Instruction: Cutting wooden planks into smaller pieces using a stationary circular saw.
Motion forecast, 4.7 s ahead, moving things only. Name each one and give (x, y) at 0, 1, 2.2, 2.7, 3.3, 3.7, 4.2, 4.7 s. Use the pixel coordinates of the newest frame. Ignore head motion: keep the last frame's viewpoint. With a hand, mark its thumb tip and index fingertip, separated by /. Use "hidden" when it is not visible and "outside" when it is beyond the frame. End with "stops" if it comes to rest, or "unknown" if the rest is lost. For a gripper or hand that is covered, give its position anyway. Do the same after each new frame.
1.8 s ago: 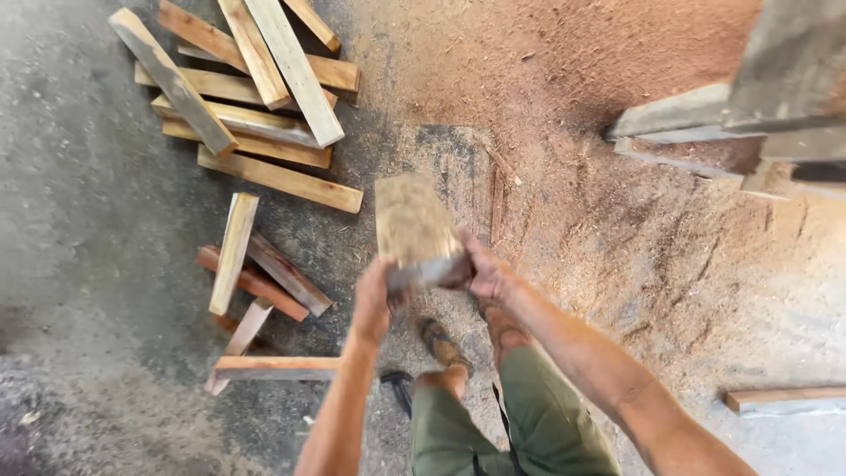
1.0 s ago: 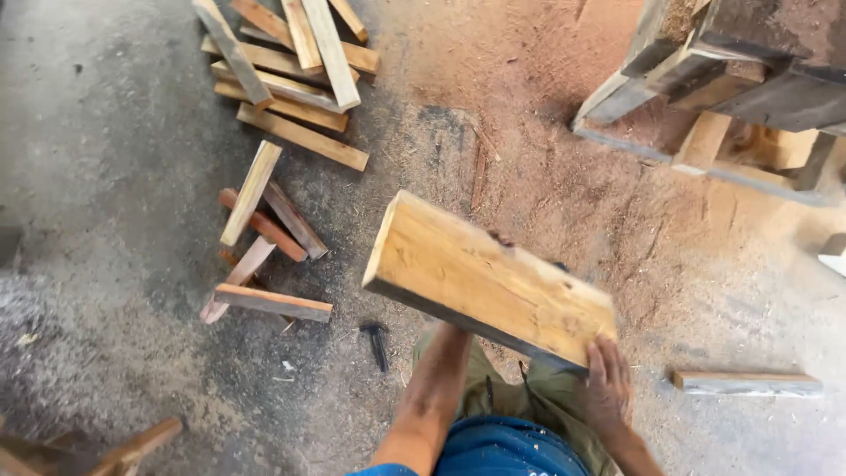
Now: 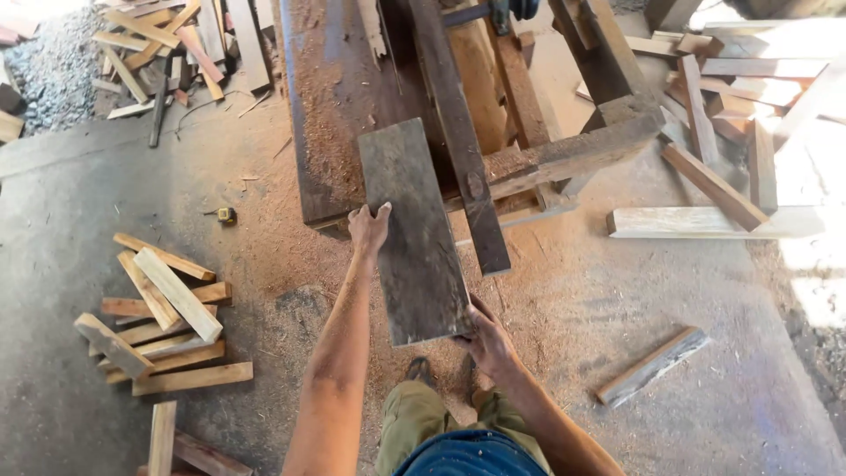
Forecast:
wide weathered wooden plank: (414, 231) (357, 160) (362, 171) (362, 168) (364, 163) (366, 164) (362, 161) (359, 157)
left hand: (386, 200)/(377, 207) (307, 164)/(322, 162) (327, 177)/(328, 177) (323, 179)/(322, 179) (325, 173)/(325, 173) (327, 174)/(325, 175) (325, 170)/(324, 174) (324, 167)/(320, 171)
right hand: (473, 316)/(465, 304) (387, 251)/(385, 232) (387, 249)/(395, 252) (383, 253)/(393, 251) (386, 247)/(396, 247) (387, 245)/(396, 247) (384, 242)/(394, 240) (383, 237)/(393, 239)

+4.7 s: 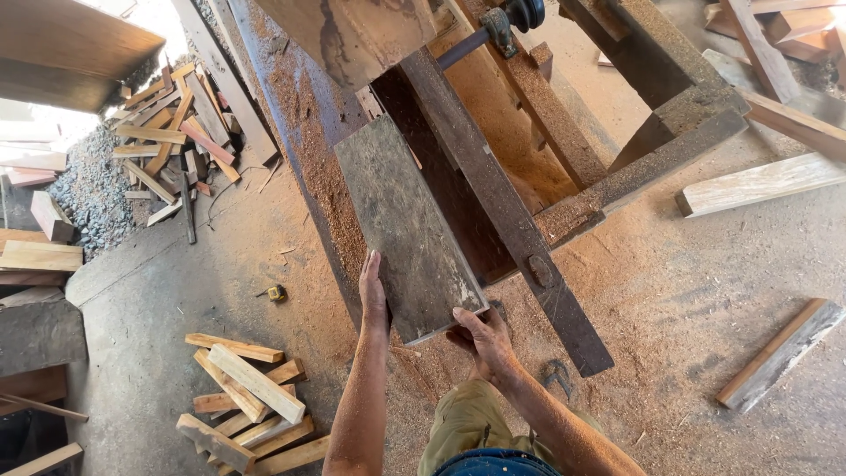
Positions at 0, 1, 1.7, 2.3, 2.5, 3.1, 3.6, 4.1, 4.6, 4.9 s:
wide weathered wooden plank: (408, 230) (397, 230) (359, 263) (423, 266) (458, 275) (468, 258) (450, 247) (448, 242) stops
left hand: (377, 254)/(370, 249) (348, 240)/(358, 235) (301, 238)/(341, 231) (387, 292)/(389, 276) (440, 306)/(428, 285) (450, 265)/(413, 249) (433, 256)/(400, 241) (431, 251)/(398, 237) (429, 245)/(398, 230) (424, 245)/(395, 228)
right hand: (460, 313)/(468, 305) (435, 311)/(431, 297) (391, 361)/(398, 284) (479, 361)/(467, 339) (523, 366)/(522, 353) (525, 374)/(539, 345) (503, 373)/(524, 344) (503, 370)/(519, 340) (502, 367)/(513, 336) (499, 369)/(511, 333)

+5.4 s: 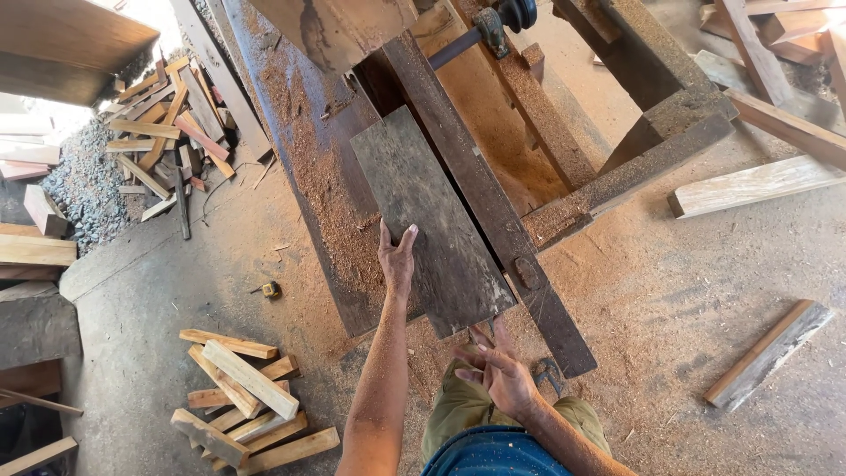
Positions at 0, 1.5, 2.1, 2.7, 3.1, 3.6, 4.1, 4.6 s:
wide weathered wooden plank: (430, 221) (421, 201) (421, 183) (421, 160) (422, 151) (411, 156) (410, 145) (412, 145)
left hand: (411, 228)/(386, 210) (405, 207)/(374, 196) (403, 190)/(376, 180) (441, 226)/(400, 222) (439, 222)/(398, 214) (432, 219)/(393, 213) (424, 206)/(386, 200) (425, 204)/(388, 201)
right hand: (486, 347)/(498, 317) (476, 321)/(490, 294) (472, 303)/(486, 275) (482, 255)/(489, 247) (484, 251)/(488, 238) (480, 246)/(487, 235) (473, 230)/(484, 218) (475, 229)/(488, 214)

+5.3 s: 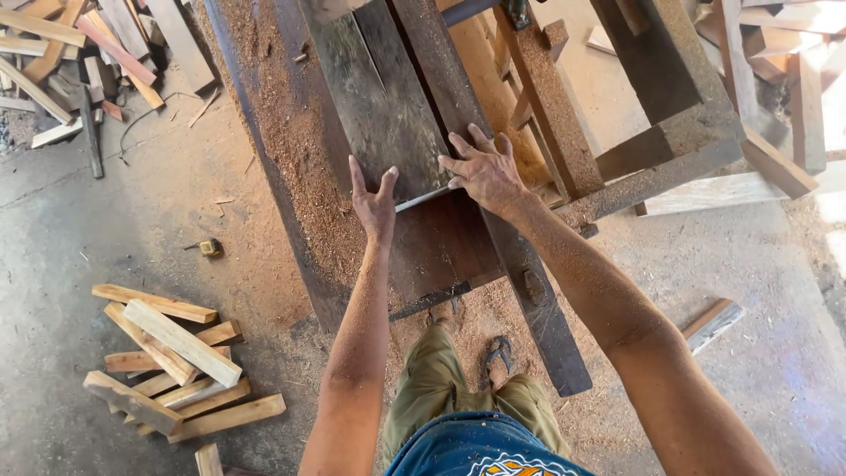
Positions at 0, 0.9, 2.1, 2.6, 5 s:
wide weathered wooden plank: (381, 106) (376, 85) (367, 51) (336, 80) hidden
narrow wooden strip: hidden hidden hidden (397, 57) outside
left hand: (394, 167)/(347, 154) (383, 130)/(337, 122) (369, 82)/(325, 72) (322, 54)/(300, 40) unknown
right hand: (449, 185)/(441, 158) (440, 148)/(429, 126) (425, 94)/(414, 72) (416, 74)/(401, 48) outside

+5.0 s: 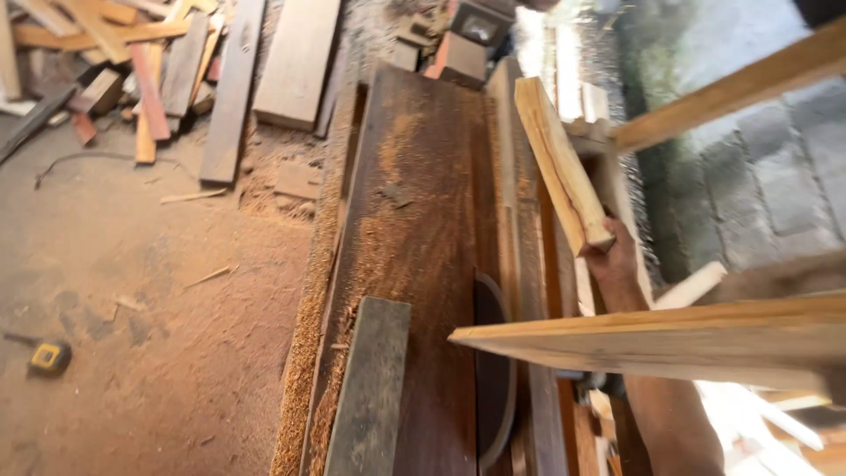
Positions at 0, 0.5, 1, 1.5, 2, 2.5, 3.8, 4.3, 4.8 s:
wide weathered wooden plank: hidden (372, 397) (316, 319) (275, 263) (275, 263) (275, 263) (275, 263) outside outside
narrow wooden strip: (562, 164) outside outside outside outside outside hidden outside outside
right hand: (610, 220)/(601, 207) outside outside outside outside outside unknown

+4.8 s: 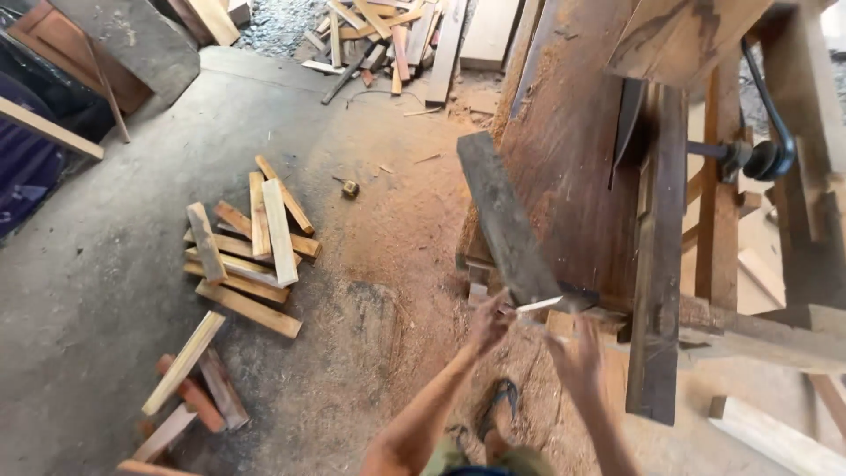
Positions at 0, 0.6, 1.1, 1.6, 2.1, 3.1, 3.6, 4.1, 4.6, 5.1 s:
wide weathered wooden plank: (506, 222) (509, 236) (619, 188) (629, 167) (633, 157) (568, 112) (457, 166) (419, 243) (383, 337) (405, 380)
short wooden block: hidden hidden hidden hidden hidden (698, 113) (675, 160) (631, 253) (405, 341) hidden
left hand: (518, 307)/(516, 287) (463, 272)/(454, 221) (573, 214)/(580, 158) (584, 191)/(588, 137) (585, 185)/(591, 129) (578, 136)/(561, 96) (458, 199)/(435, 144) (427, 271)/(428, 248) (368, 334)/(387, 322) (368, 329)/(386, 325)
right hand: (545, 330)/(576, 304) (537, 285)/(559, 228) (676, 235)/(692, 165) (685, 205)/(702, 143) (687, 195)/(704, 134) (683, 150)/(698, 94) unknown

